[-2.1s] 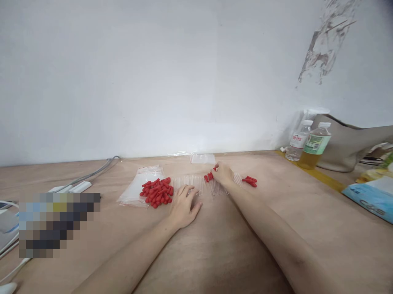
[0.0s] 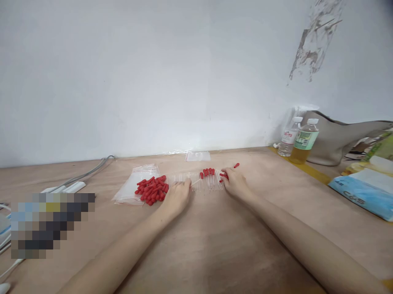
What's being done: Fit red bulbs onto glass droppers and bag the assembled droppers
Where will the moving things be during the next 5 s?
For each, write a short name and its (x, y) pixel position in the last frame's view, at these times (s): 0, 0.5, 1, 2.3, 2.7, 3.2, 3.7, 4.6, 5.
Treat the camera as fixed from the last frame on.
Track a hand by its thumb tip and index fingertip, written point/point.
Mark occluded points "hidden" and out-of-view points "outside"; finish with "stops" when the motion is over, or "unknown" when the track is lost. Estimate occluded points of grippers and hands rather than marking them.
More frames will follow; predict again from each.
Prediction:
red rubber bulb: (223, 174) (209, 185) (208, 192) (208, 200) (208, 200) (219, 167) (206, 165) (198, 171) (197, 172)
clear glass dropper tube: (193, 184) (198, 192) (198, 193) (199, 201) (199, 200) (212, 184) (206, 180) (199, 184) (197, 184)
clear glass dropper tube: hidden hidden hidden hidden hidden hidden hidden (190, 183) (198, 196)
left hand: (190, 187)/(189, 187) (191, 196)/(196, 193) (189, 197)/(197, 191) (189, 203)/(199, 199) (191, 203)/(201, 197) (196, 192)/(198, 190) (200, 177)/(196, 177) (186, 186)/(185, 191) (191, 200)/(194, 199)
right hand: (223, 176)/(221, 172) (212, 187)/(207, 185) (207, 196)/(204, 192) (205, 203)/(205, 204) (205, 202)/(203, 202) (215, 169)/(217, 163) (204, 168)/(205, 164) (196, 171)/(199, 171) (218, 175)/(217, 176)

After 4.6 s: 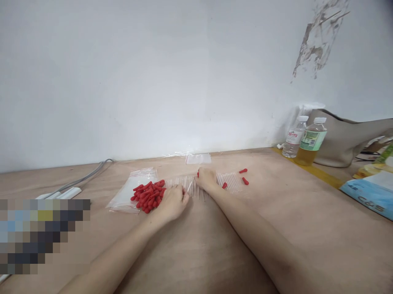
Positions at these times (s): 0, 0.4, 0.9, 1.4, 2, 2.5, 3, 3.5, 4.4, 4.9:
red rubber bulb: (225, 185) (225, 185) (223, 185) (208, 204) (210, 208) (211, 210) (212, 210) (211, 212) (202, 169) hidden
clear glass dropper tube: (189, 189) (198, 203) (196, 203) (198, 203) (200, 209) (201, 210) (201, 211) (201, 211) (204, 185) hidden
left hand: (185, 192)/(184, 197) (191, 208)/(194, 207) (189, 206)/(193, 204) (188, 207)/(196, 202) (188, 212)/(201, 205) (191, 212)/(202, 207) (196, 213)/(199, 210) (197, 214)/(200, 211) (190, 185)/(191, 183) (197, 184)/(193, 182)
right hand: (196, 175)/(199, 174) (219, 180)/(218, 180) (224, 187)/(222, 187) (210, 208)/(204, 206) (210, 210)/(204, 210) (209, 213)/(206, 212) (210, 213)/(207, 213) (209, 214)/(204, 212) (201, 175)/(200, 171) (239, 168)/(236, 167)

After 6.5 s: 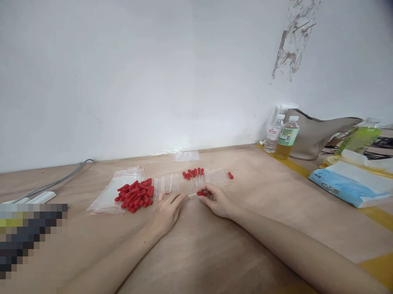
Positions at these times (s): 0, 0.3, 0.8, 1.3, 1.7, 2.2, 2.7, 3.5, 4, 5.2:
red rubber bulb: (201, 194) (202, 195) (201, 200) (201, 202) (201, 202) (202, 198) (201, 201) (196, 191) (183, 173) hidden
clear glass dropper tube: (191, 195) (192, 196) (192, 202) (192, 203) (192, 203) (192, 201) (191, 203) (186, 196) hidden hidden
left hand: (178, 201)/(188, 197) (180, 203)/(190, 196) (177, 206)/(190, 200) (178, 206)/(190, 201) (179, 205)/(189, 202) (181, 204)/(188, 198) (184, 206)/(189, 205) (178, 198)/(183, 197) (182, 180)/(182, 180) (193, 178)/(189, 177)
right hand: (200, 198)/(198, 195) (200, 198)/(197, 196) (200, 203)/(198, 205) (201, 205)/(198, 205) (200, 206)/(198, 207) (200, 203)/(199, 203) (199, 205)/(198, 206) (202, 193)/(201, 187) (232, 172)/(234, 171) (228, 175)/(230, 178)

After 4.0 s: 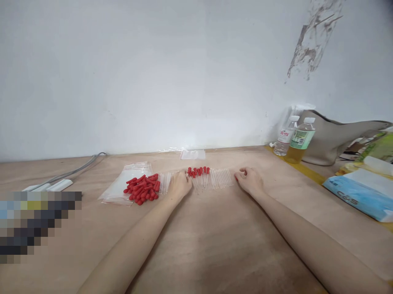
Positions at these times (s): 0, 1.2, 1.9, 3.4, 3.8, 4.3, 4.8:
red rubber bulb: (244, 173) (238, 176) (231, 169) (205, 200) (206, 198) (207, 202) (204, 203)
clear glass dropper tube: hidden hidden (186, 179) (195, 200) stops
left hand: (187, 177)/(187, 177) (198, 176)/(195, 175) (182, 187)/(185, 190) (183, 203)/(195, 198) (187, 202)/(196, 197) (191, 205)/(191, 206) (191, 204)/(195, 200)
right hand: (239, 173)/(241, 171) (234, 176)/(236, 179) (230, 172)/(227, 167) (202, 203)/(199, 203) (203, 201)/(201, 201) (203, 206)/(202, 207) (203, 203)/(195, 199)

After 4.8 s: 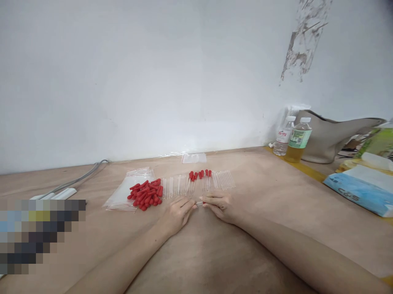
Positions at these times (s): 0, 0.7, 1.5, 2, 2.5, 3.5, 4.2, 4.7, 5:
red rubber bulb: (207, 205) (192, 173) (195, 174) hidden hidden hidden hidden hidden hidden
clear glass dropper tube: hidden hidden hidden hidden hidden (207, 188) (215, 185) (206, 198) (205, 200)
left hand: (194, 207)/(198, 203) (196, 181)/(196, 181) (196, 180)/(196, 181) (166, 213)/(162, 219) (151, 196)/(152, 195) (155, 191)/(160, 193) (199, 209)/(201, 206) (198, 203)/(201, 203) (199, 204)/(202, 203)
right hand: (206, 205)/(198, 202) (224, 185)/(222, 183) (214, 182)/(211, 183) (203, 183)/(201, 181) unknown

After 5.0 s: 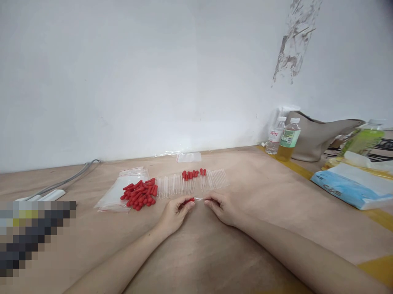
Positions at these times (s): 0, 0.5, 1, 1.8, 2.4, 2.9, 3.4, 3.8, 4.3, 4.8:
red rubber bulb: (189, 200) (194, 210) (193, 210) (187, 209) (193, 170) (200, 171) hidden hidden hidden hidden
clear glass dropper tube: (200, 199) (203, 207) (202, 208) (198, 208) (197, 182) hidden hidden hidden hidden hidden
clear glass dropper tube: hidden hidden hidden hidden hidden hidden hidden (202, 184) (212, 186) (211, 186)
left hand: (193, 203)/(197, 202) (197, 210)/(200, 213) (198, 211)/(199, 215) (192, 210)/(194, 208) (178, 217)/(173, 224) (179, 217)/(176, 223) (179, 216)/(176, 223) (169, 205)/(167, 210) (156, 185)/(151, 187) (164, 182)/(162, 186)
right hand: (208, 202)/(203, 204) (208, 206)/(204, 208) (207, 206)/(210, 213) (204, 206)/(202, 211) (194, 177)/(196, 184) (201, 179)/(201, 179) (197, 181)/(197, 179) (204, 184)/(206, 192) (215, 192)/(213, 187) (216, 192)/(213, 193)

